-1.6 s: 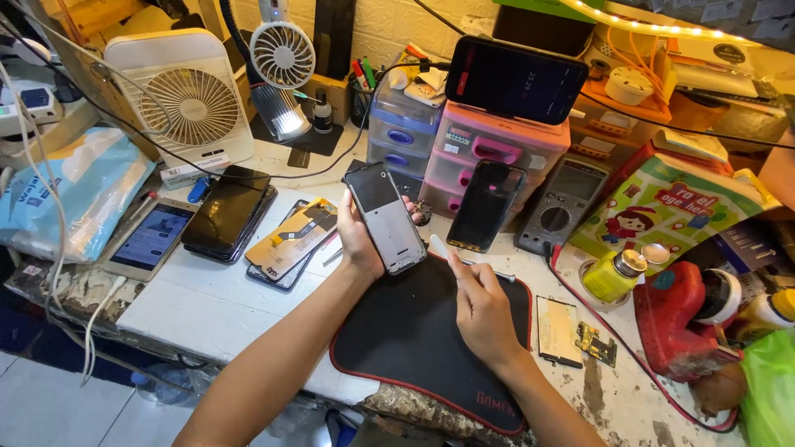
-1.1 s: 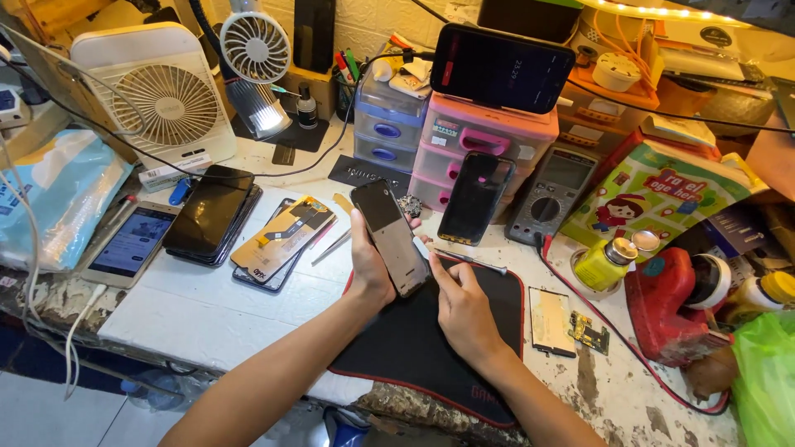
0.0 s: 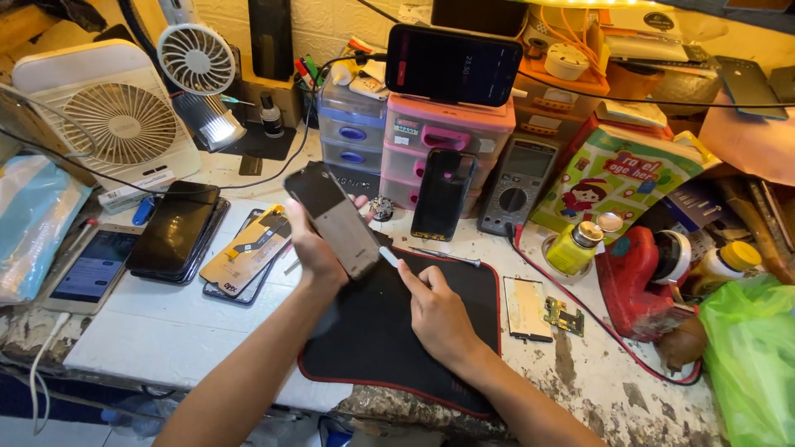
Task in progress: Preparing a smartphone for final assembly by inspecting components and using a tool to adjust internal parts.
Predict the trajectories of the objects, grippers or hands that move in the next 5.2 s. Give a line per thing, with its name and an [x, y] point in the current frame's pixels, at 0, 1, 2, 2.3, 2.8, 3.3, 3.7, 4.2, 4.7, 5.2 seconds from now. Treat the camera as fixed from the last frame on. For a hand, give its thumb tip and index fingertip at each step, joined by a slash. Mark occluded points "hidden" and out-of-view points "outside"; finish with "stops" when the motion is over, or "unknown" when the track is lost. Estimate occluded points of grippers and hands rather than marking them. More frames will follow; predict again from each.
grey and black smartphone frame: [333, 221] [381, 257] [376, 254] [377, 256] [383, 261] [376, 258] [381, 263] [380, 258] [378, 257] [349, 244]
white toothbrush: [402, 269] [429, 269] [431, 266] [431, 268] [421, 270] [432, 266] [420, 270] [421, 265] stops
left hand: [281, 203]/[349, 192] [345, 225]/[387, 226] [342, 235]/[393, 222] [342, 231]/[398, 230] [352, 238]/[386, 221] [342, 234]/[403, 237] [342, 238]/[378, 223] [345, 234]/[380, 219] [345, 229]/[380, 218] [305, 220]/[359, 215]
right hand: [417, 289]/[398, 264] [413, 271]/[411, 272] [415, 265]/[410, 266] [413, 267]/[409, 269] [410, 270]/[408, 269] [412, 270]/[412, 269] [409, 271]/[408, 270] [409, 272]/[406, 268] [413, 261]/[413, 266] [428, 261]/[423, 268]

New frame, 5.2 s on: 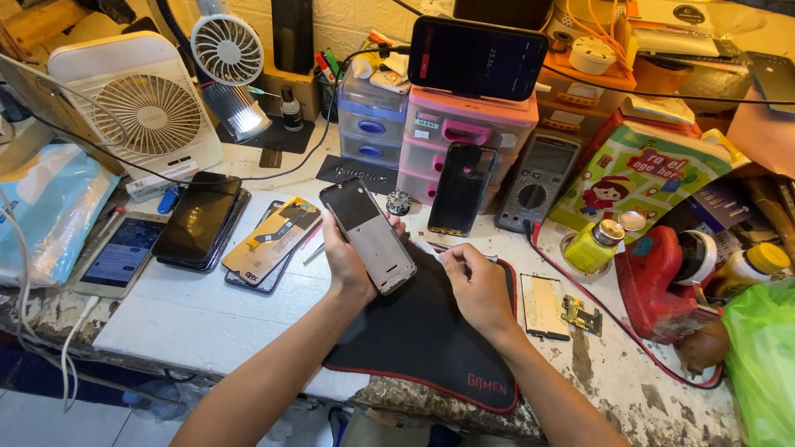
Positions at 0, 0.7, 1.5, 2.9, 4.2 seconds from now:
grey and black smartphone frame: [368, 236] [375, 239] [354, 231] [399, 254] [411, 271]
white toothbrush: [441, 257] [428, 263] [444, 256] [454, 254] [496, 238]
left hand: [326, 212]/[378, 208] [333, 217]/[390, 216] [312, 211]/[368, 205] [377, 209]/[418, 227] [397, 227]/[424, 223]
right hand: [446, 255]/[441, 262] [432, 265]/[436, 274] [447, 253]/[448, 258] [457, 252]/[461, 289] [489, 242]/[492, 273]

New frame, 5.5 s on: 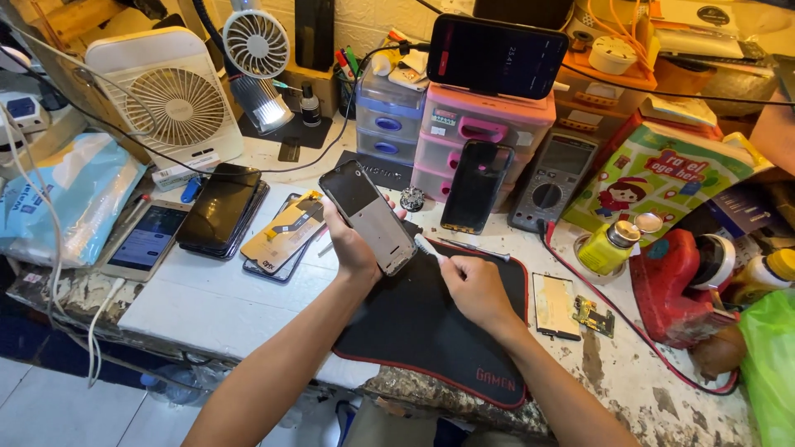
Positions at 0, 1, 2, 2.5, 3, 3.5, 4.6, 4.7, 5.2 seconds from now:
grey and black smartphone frame: [369, 219] [365, 215] [374, 215] [370, 215] [373, 213] [374, 212] [362, 208] [359, 208] [350, 208]
white toothbrush: [441, 260] [435, 262] [429, 271] [443, 260] [430, 265] [416, 277] [419, 269] [413, 273] [425, 254]
left hand: [327, 200]/[378, 192] [327, 195]/[374, 186] [329, 193]/[379, 180] [327, 192]/[378, 176] [328, 193]/[386, 181] [334, 195]/[382, 178] [312, 200]/[371, 178] [312, 201]/[366, 177] [311, 212]/[340, 187]
right hand: [442, 261]/[455, 293] [433, 263]/[453, 293] [421, 293]/[404, 266] [436, 277]/[419, 259] [422, 287]/[409, 266] [414, 297]/[396, 278] [414, 288]/[396, 267] [409, 292]/[391, 271] [420, 278]/[408, 260]

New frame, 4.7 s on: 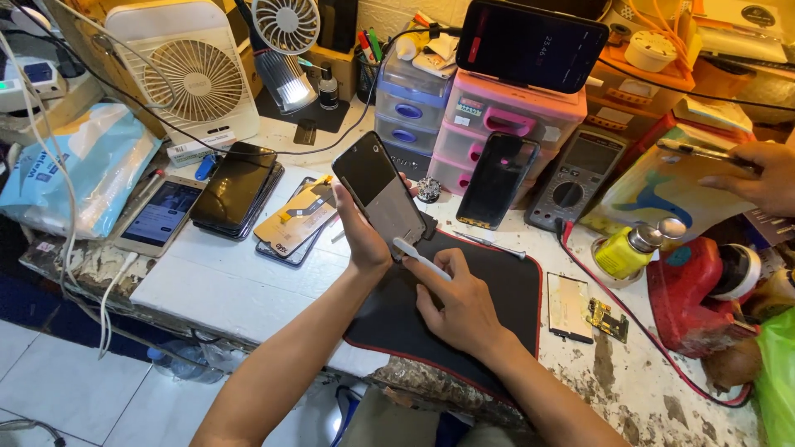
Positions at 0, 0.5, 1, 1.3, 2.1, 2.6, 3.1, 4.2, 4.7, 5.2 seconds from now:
grey and black smartphone frame: [380, 196] [371, 196] [382, 198] [382, 198] [406, 196] [410, 193] [409, 194] [393, 177] [453, 232] [530, 247]
white toothbrush: [430, 266] [443, 247] [435, 257] [436, 256] [443, 244] [440, 244] [437, 249] [471, 241] [467, 266] [467, 266]
left hand: [333, 187]/[388, 165] [333, 198]/[362, 174] [340, 206]/[370, 166] [342, 203]/[368, 164] [371, 185]/[398, 169] [389, 183]/[408, 158] [383, 185]/[398, 159] [360, 146]/[412, 153] [438, 189]/[467, 201] [374, 161]/[370, 177]
right hand: [424, 285]/[407, 263] [436, 271]/[425, 253] [428, 279]/[414, 257] [428, 277]/[415, 258] [429, 270]/[428, 258] [428, 271]/[426, 255] [426, 276]/[423, 260] [470, 267]/[461, 263] [459, 246]/[453, 236] [497, 245]/[514, 231]

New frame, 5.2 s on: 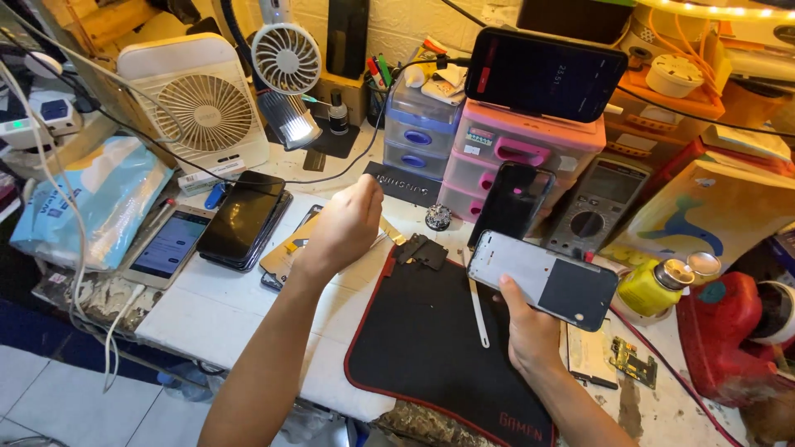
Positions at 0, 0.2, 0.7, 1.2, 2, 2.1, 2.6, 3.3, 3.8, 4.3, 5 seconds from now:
grey and black smartphone frame: [543, 281] [532, 281] [471, 237] [424, 223] [429, 229] [425, 233] [422, 232] [433, 223] [438, 223] stops
metal tweezers: [378, 237] [381, 226] [388, 199] [360, 178] [366, 179] [364, 180] [366, 177] [371, 180] [375, 196] stops
left hand: [377, 192]/[373, 208] [375, 235]/[371, 237] [385, 206]/[394, 209] [373, 189]/[374, 193] [375, 197]/[379, 194] [384, 191]/[382, 195] [385, 185]/[379, 201] [375, 200]/[384, 187] [378, 194]/[380, 192] [376, 192]/[384, 190] [379, 195]/[382, 196]
right hand: [506, 279]/[525, 263] [497, 281]/[507, 267] [438, 237]/[427, 238] [390, 214]/[380, 215] [391, 219]/[377, 219] [387, 224]/[375, 223] [383, 222]/[380, 221] [408, 206]/[399, 203] [399, 209]/[390, 206] [402, 211]/[391, 209] [403, 214]/[396, 210]

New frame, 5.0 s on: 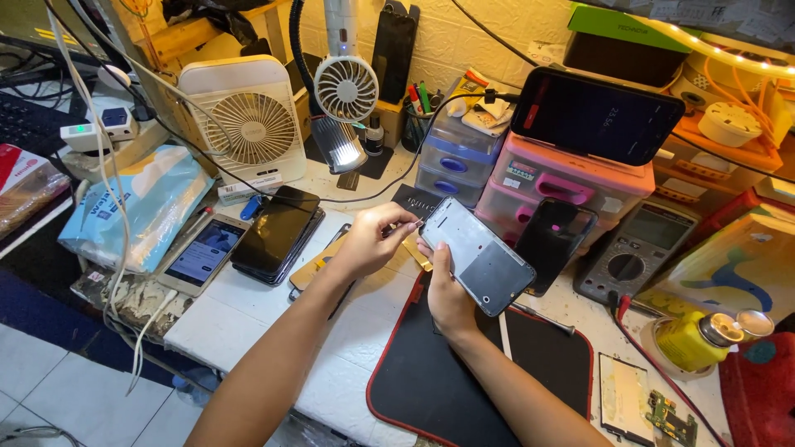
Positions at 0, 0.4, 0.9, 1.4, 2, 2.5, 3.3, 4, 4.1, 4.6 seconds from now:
grey and black smartphone frame: [477, 257] [471, 260] [467, 258] [465, 259] [461, 259] [457, 262] [456, 263] [456, 263] [453, 265] [468, 245]
metal tweezers: [409, 225] [406, 224] [406, 222] [392, 210] [417, 230] [420, 229] [408, 215] [413, 219] [413, 220] [404, 218]
left hand: [416, 223]/[419, 224] [415, 222]/[418, 223] [412, 221]/[418, 220] [397, 209]/[403, 208] [420, 223]/[424, 223] [422, 222]/[425, 223] [405, 211]/[409, 212] [411, 216]/[416, 216] [410, 217]/[415, 217] [407, 219]/[409, 217]
right hand: [439, 243]/[430, 238] [431, 247]/[423, 243] [431, 247]/[418, 243] [430, 249]/[412, 253] [425, 244]/[429, 246] [422, 244]/[428, 244] [421, 257]/[438, 241] [421, 257]/[444, 241] [421, 253]/[434, 242] [439, 244]/[447, 236]

